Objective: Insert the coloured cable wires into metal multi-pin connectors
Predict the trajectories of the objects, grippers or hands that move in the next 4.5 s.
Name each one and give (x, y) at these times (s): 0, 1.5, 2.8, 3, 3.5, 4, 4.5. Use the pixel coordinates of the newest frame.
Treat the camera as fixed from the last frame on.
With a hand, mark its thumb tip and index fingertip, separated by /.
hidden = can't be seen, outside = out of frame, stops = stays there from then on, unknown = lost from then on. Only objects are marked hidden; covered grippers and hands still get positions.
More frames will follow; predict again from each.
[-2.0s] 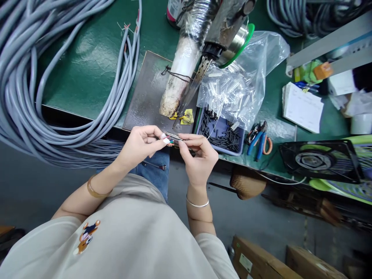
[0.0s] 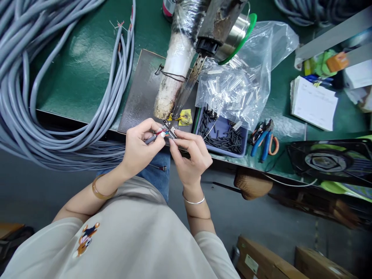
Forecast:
thin silver solder wire: (210, 130) (206, 140) (203, 142) (202, 141) (208, 136) (208, 133) (207, 136)
left hand: (164, 136)/(161, 138) (166, 136)/(159, 135) (164, 145)/(158, 142) (164, 143)/(157, 142) (165, 136)/(157, 134) stops
right hand: (171, 140)/(171, 142) (175, 142)/(175, 148) (172, 145)/(170, 149) (171, 145)/(168, 148) (173, 143)/(172, 148) (173, 141)/(173, 145) (171, 143)/(171, 149)

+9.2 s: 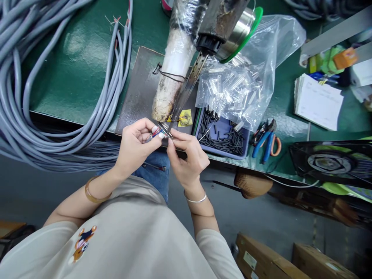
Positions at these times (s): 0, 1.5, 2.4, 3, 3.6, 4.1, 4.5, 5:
grey cable with coloured wires: (153, 136) (153, 166) (152, 166) (150, 165) (150, 162) (147, 162) (149, 168) (149, 168)
metal multi-pin connector: (165, 130) (172, 158) (171, 162) (168, 157) (168, 157) (165, 156) (167, 166) (167, 167)
thin silver solder wire: (204, 135) (200, 157) (198, 158) (199, 139) (204, 141) (205, 155) (201, 139) (201, 137)
left hand: (167, 138)/(158, 136) (159, 172)/(161, 172) (160, 168)/(154, 161) (160, 169)/(154, 160) (157, 164)/(155, 154) (155, 163)/(152, 152) (157, 166)/(156, 158) (157, 167)/(157, 157)
right hand: (170, 141)/(169, 146) (178, 166)/(181, 168) (175, 172)/(177, 177) (171, 159)/(178, 166) (175, 159)/(179, 165) (190, 172)/(194, 171) (170, 161)/(172, 167) (170, 157)/(175, 164)

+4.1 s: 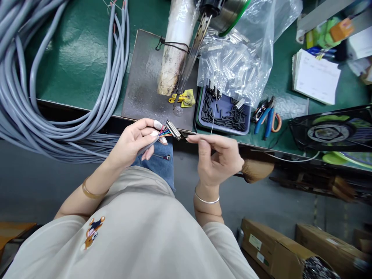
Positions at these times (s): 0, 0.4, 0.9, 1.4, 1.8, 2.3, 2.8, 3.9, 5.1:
metal multi-pin connector: (173, 129) (175, 141) (175, 143) (175, 136) (174, 134) (182, 133) (180, 133) (180, 130) (172, 127)
thin silver solder wire: (213, 120) (207, 109) (207, 108) (204, 119) (203, 119) (205, 119) hidden (202, 122) (205, 115)
left hand: (165, 135)/(160, 129) (167, 138)/(164, 134) (167, 140)/(165, 135) (166, 139)/(164, 135) (166, 141)/(163, 134) (165, 146)/(160, 140) (164, 142)/(162, 142) (162, 136)/(158, 145) (163, 138)/(158, 130)
right hand: (199, 142)/(203, 136) (177, 136)/(180, 141) (178, 132)/(183, 139) (175, 141)/(176, 146) (177, 141)/(177, 146) (180, 137)/(181, 142) (185, 136)/(189, 139) (184, 135)/(186, 139) (176, 134)/(175, 138)

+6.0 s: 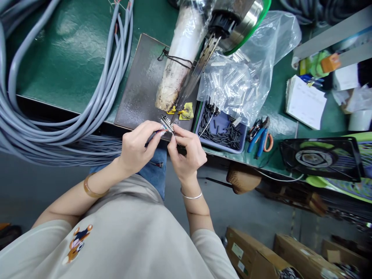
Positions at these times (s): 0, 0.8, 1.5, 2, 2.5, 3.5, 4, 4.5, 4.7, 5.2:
left hand: (161, 132)/(166, 132) (163, 129)/(164, 125) (163, 129)/(162, 125) (164, 127)/(161, 125) (162, 129)/(163, 130) (163, 132)/(166, 131) (162, 128)/(167, 129) (161, 130)/(166, 131) stops
right hand: (172, 137)/(170, 141) (174, 133)/(174, 137) (173, 133)/(172, 136) (173, 131)/(173, 136) (172, 132)/(173, 135) (172, 134)/(171, 137) (172, 131)/(171, 133) (172, 133)/(172, 139) stops

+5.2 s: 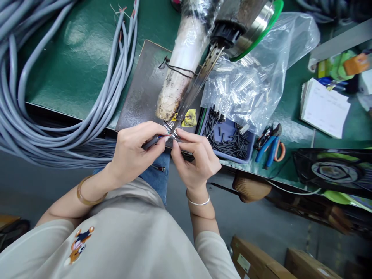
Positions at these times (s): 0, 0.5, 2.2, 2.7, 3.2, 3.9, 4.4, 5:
grey cable with coloured wires: (155, 140) (154, 149) (148, 170) (152, 156) (139, 165) (154, 159) (151, 150) (154, 140)
metal multi-pin connector: (171, 131) (170, 140) (165, 163) (167, 152) (155, 158) (166, 156) (165, 144) (170, 132)
thin silver solder wire: (210, 135) (207, 142) (197, 161) (216, 150) (190, 161) (203, 155) (204, 148) (208, 137)
left hand: (164, 137)/(169, 140) (162, 150)/(163, 144) (155, 175)/(152, 168) (162, 162)/(156, 157) (140, 169)/(137, 164) (166, 163)/(157, 157) (165, 153)/(155, 150) (167, 138)/(161, 139)
right hand: (174, 141)/(174, 148) (175, 150)/(176, 155) (168, 173)/(168, 182) (172, 171)/(177, 166) (159, 175)/(155, 181) (169, 165)/(167, 171) (173, 156)/(169, 161) (174, 145)/(173, 150)

